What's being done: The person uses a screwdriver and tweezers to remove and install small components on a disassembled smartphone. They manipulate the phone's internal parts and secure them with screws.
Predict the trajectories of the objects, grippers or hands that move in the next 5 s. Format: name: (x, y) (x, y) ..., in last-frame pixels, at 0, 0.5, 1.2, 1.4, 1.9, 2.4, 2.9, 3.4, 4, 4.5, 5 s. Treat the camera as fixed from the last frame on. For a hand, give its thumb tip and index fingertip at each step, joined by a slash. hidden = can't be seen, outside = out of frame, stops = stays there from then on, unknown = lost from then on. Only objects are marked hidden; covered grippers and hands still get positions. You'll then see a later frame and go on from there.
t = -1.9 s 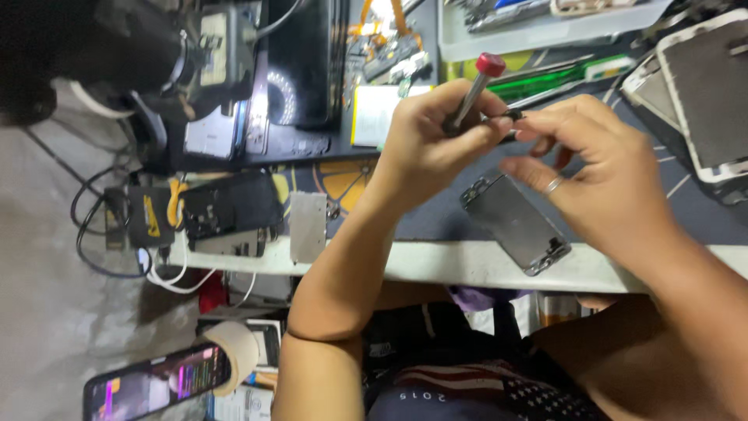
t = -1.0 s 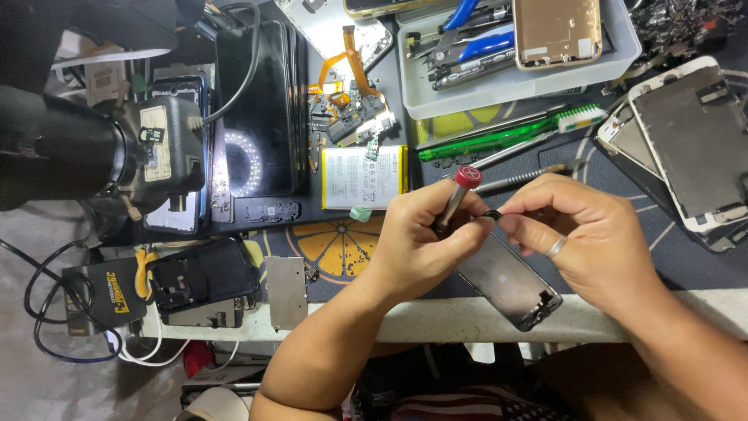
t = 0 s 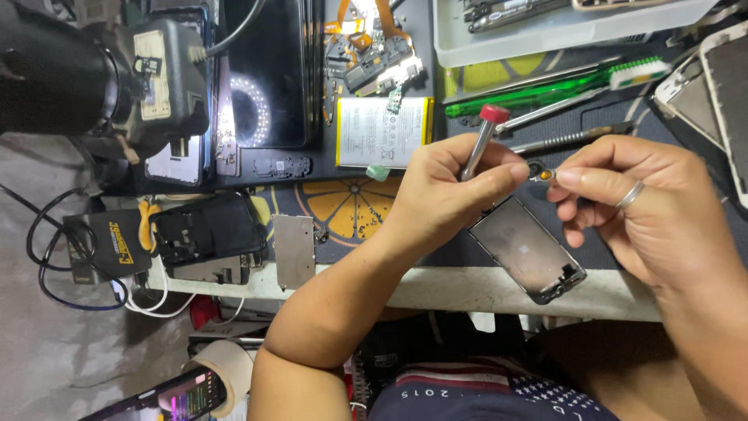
red-capped precision screwdriver: (479, 150) (471, 154) (479, 157) (479, 156) (479, 158) (479, 158) (478, 161) (485, 179) (470, 158) (469, 157) (500, 185)
left hand: (517, 172)/(518, 174) (511, 177)/(508, 180) (514, 183)/(513, 182) (512, 178)/(512, 180) (514, 180)/(512, 185) (509, 175)/(525, 174) (527, 181)/(517, 176) (519, 184)/(514, 171) (512, 174)/(517, 171) (510, 171)/(514, 166) (523, 189)/(508, 180)
right hand: (575, 172)/(566, 178) (568, 171)/(559, 180) (560, 176)/(550, 178) (563, 175)/(550, 176) (557, 179)/(542, 175) (570, 166)/(564, 173) (557, 171)/(550, 172) (563, 171)/(543, 169) (565, 173)/(550, 165) (565, 172)/(548, 165) (561, 172)/(555, 174)

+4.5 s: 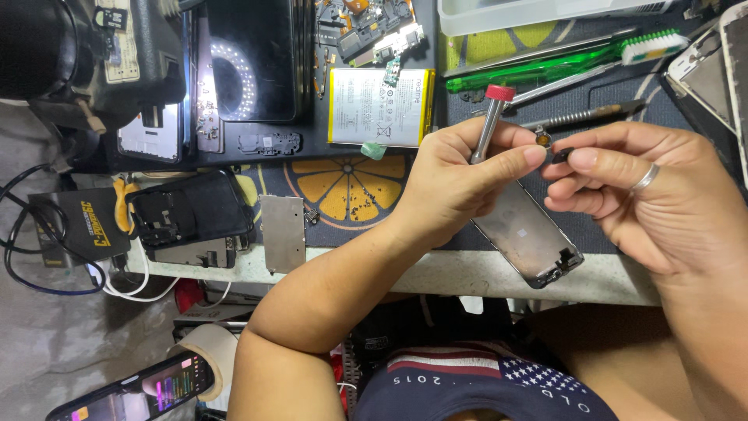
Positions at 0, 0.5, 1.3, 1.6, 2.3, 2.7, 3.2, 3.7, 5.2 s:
red-capped precision screwdriver: (485, 134) (520, 168) (549, 196) (551, 280) (561, 285) (565, 284) (558, 284) (564, 289) (499, 133)
black phone screen assembly: (526, 234) (526, 234) (526, 234) (526, 234) (526, 234) (526, 234) (526, 234) (526, 234) (632, 124)
small black home button with flex: (556, 150) (569, 156) (569, 147) (576, 136) hidden hidden hidden hidden (513, 22)
left hand: (530, 152)/(533, 146) (546, 172)/(531, 162) (539, 175)/(560, 150) (552, 244)/(593, 223) (548, 244)/(604, 226) (548, 243)/(610, 226) (545, 250)/(602, 233) (551, 255)/(618, 236) (549, 167)/(533, 142)
right hand: (586, 154)/(568, 146) (583, 155)/(576, 156) (584, 151)/(577, 145) (592, 143)/(595, 135) (495, 68)/(500, 55) (474, 61)/(480, 47) (548, 73)/(544, 59) (555, 61)/(569, 61) (673, 117)/(699, 22)

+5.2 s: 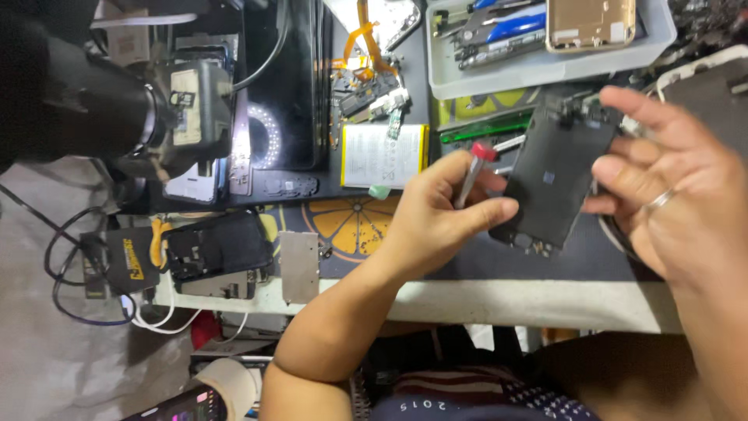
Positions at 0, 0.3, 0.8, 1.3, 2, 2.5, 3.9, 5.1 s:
red-capped precision screwdriver: (469, 184) (478, 190) (482, 193) (474, 191) (458, 182) (463, 186) (469, 188) (481, 223)
black phone screen assembly: (553, 175) (557, 184) (564, 189) (559, 243) (564, 236) (563, 228) (552, 234) hidden
left hand: (510, 209)/(497, 190) (516, 215)/(503, 197) (522, 221)/(513, 200) (507, 200)/(495, 178) (489, 190)/(493, 196) (497, 197)/(496, 197) (507, 208)/(506, 201) (527, 229)/(497, 222)
right hand: (599, 168)/(606, 100) (599, 176)/(607, 114) (600, 179)/(606, 115) (575, 227)/(565, 167) (578, 217)/(557, 168) (578, 216)/(560, 168) (566, 230)/(557, 178) unknown

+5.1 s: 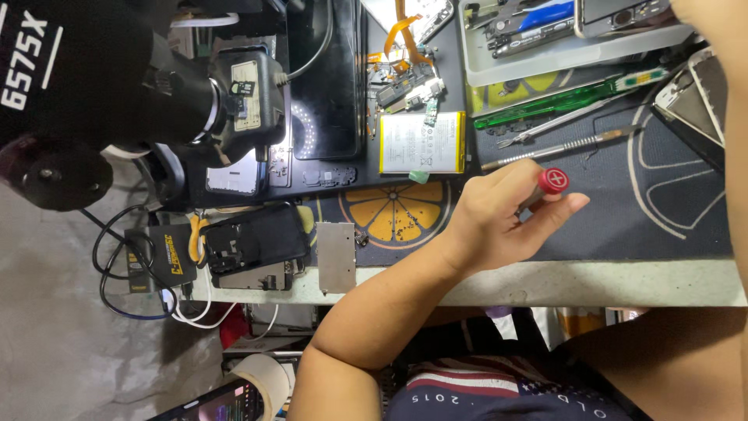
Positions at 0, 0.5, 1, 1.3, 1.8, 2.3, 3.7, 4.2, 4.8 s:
red-capped precision screwdriver: (532, 199) (523, 207) (519, 200) (494, 223) (428, 190) (450, 208) (546, 218) (556, 220) (552, 220)
white phone screen assembly: (712, 91) (712, 91) outside outside (582, 241) (577, 235) (601, 235) stops
left hand: (581, 202)/(550, 196) (571, 202)/(530, 207) (566, 196)/(525, 206) (545, 200)/(498, 218) (449, 189)/(470, 195) (432, 220)/(459, 180) (555, 223)/(566, 195) (559, 228)/(573, 199) (562, 228)/(578, 195)

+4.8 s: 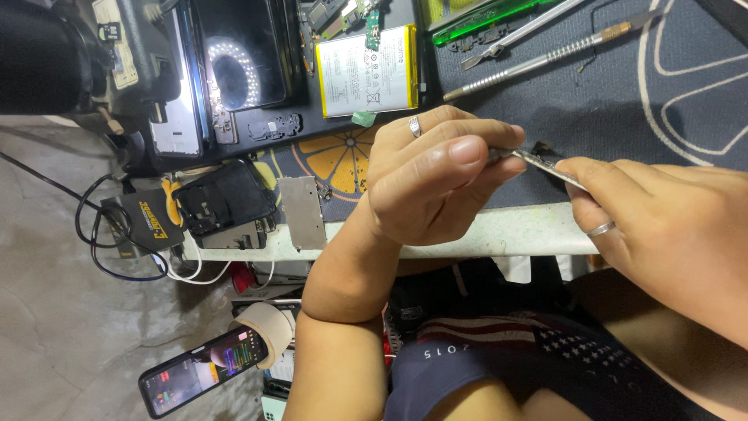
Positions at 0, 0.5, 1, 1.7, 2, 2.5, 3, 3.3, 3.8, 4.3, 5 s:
red-capped precision screwdriver: (491, 156) (452, 166) (416, 176) (425, 173) (421, 174) (489, 62) (421, 80) (381, 91) (318, 108) (337, 157) (364, 143)
white phone screen assembly: (559, 174) (523, 173) (510, 168) (510, 167) (509, 168) (498, 170) (501, 199) (499, 195) (511, 159) (491, 145) (493, 150)
left hand: (523, 162)/(490, 123) (482, 165)/(445, 137) (463, 165)/(384, 163) (476, 161)/(391, 162) (478, 160)/(390, 154) (420, 122)/(421, 113) (467, 27)/outside (452, 45)/(471, 14) (341, 115)/(227, 39) (389, 155)/(270, 138) (418, 148)/(321, 128)
right hand: (572, 200)/(563, 169) (536, 192)/(520, 163) (532, 193)/(521, 162) (535, 196)/(519, 161) (535, 193)/(520, 161) (541, 203)/(522, 171) (561, 221)/(527, 193) (540, 214)/(540, 199) (536, 190)/(535, 167) (517, 179)/(519, 165) (522, 186)/(520, 161)

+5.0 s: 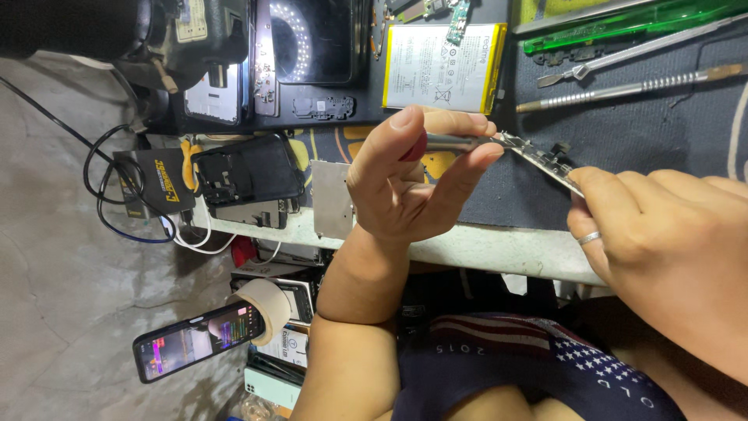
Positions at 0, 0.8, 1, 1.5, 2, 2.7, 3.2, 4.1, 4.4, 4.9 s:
red-capped precision screwdriver: (446, 143) (451, 146) (457, 148) (455, 154) (482, 172) (486, 172) (486, 162) (457, 153) stops
white phone screen assembly: (553, 168) (553, 170) (552, 171) (554, 170) (550, 167) (551, 168) (552, 170) (574, 159) (566, 161) (562, 164)
left hand: (489, 155)/(409, 118) (496, 156)/(415, 118) (500, 159)/(426, 116) (505, 167)/(419, 130) (524, 181)/(447, 149) (527, 182)/(454, 147) (525, 175)/(443, 124) (494, 159)/(410, 159) (498, 159)/(428, 154) (497, 160)/(411, 141)
right hand: (576, 210)/(581, 185) (576, 209)/(581, 187) (576, 211)/(581, 188) (575, 210)/(582, 188) (572, 212)/(593, 202) (572, 213)/(594, 205) (572, 212)/(591, 200) (585, 179)/(596, 169) (579, 186)/(590, 175) (575, 194)/(582, 178)

